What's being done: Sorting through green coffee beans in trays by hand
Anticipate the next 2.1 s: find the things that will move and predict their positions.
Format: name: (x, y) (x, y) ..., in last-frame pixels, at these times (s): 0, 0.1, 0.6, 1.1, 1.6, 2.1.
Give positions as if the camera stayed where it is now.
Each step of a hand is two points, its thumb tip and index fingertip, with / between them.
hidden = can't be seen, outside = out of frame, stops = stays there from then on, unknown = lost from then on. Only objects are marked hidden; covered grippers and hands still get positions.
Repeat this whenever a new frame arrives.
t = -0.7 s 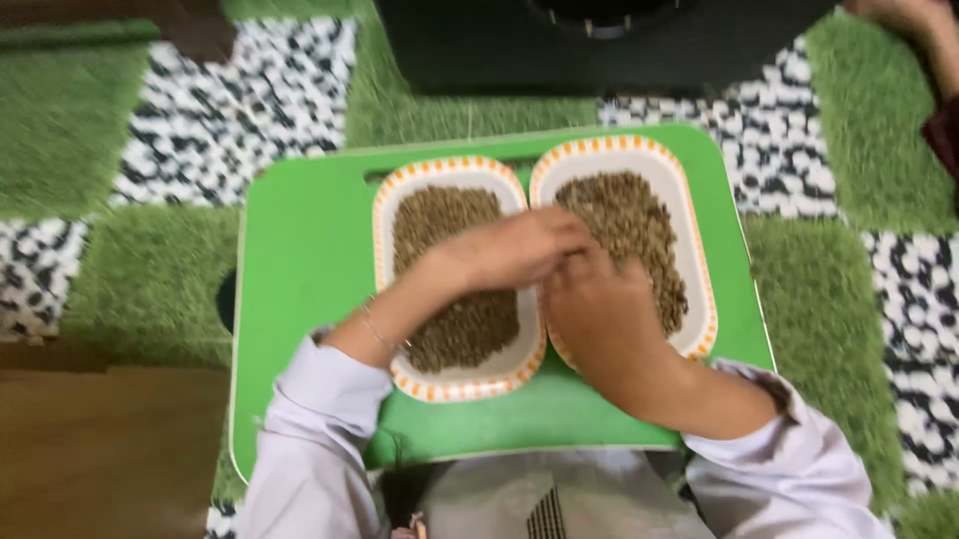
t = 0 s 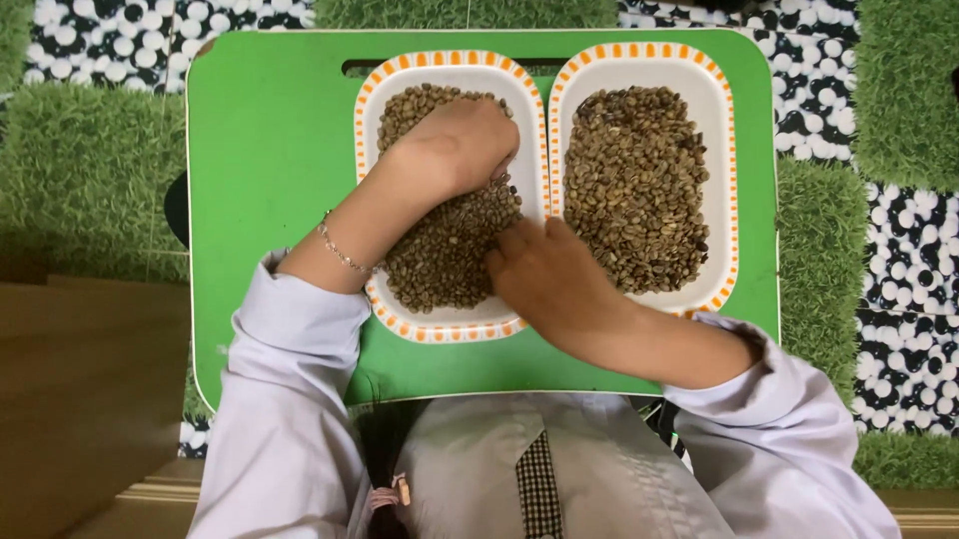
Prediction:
left hand: (482, 164)/(485, 172) (476, 159)/(479, 162) (574, 172)/(592, 162) (485, 182)/(498, 189) (507, 156)/(506, 169) (533, 151)/(529, 138)
right hand: (521, 270)/(511, 269) (551, 261)/(543, 263) (553, 239)/(555, 224) (526, 215)/(532, 219) (572, 196)/(583, 206) (532, 265)/(545, 257)

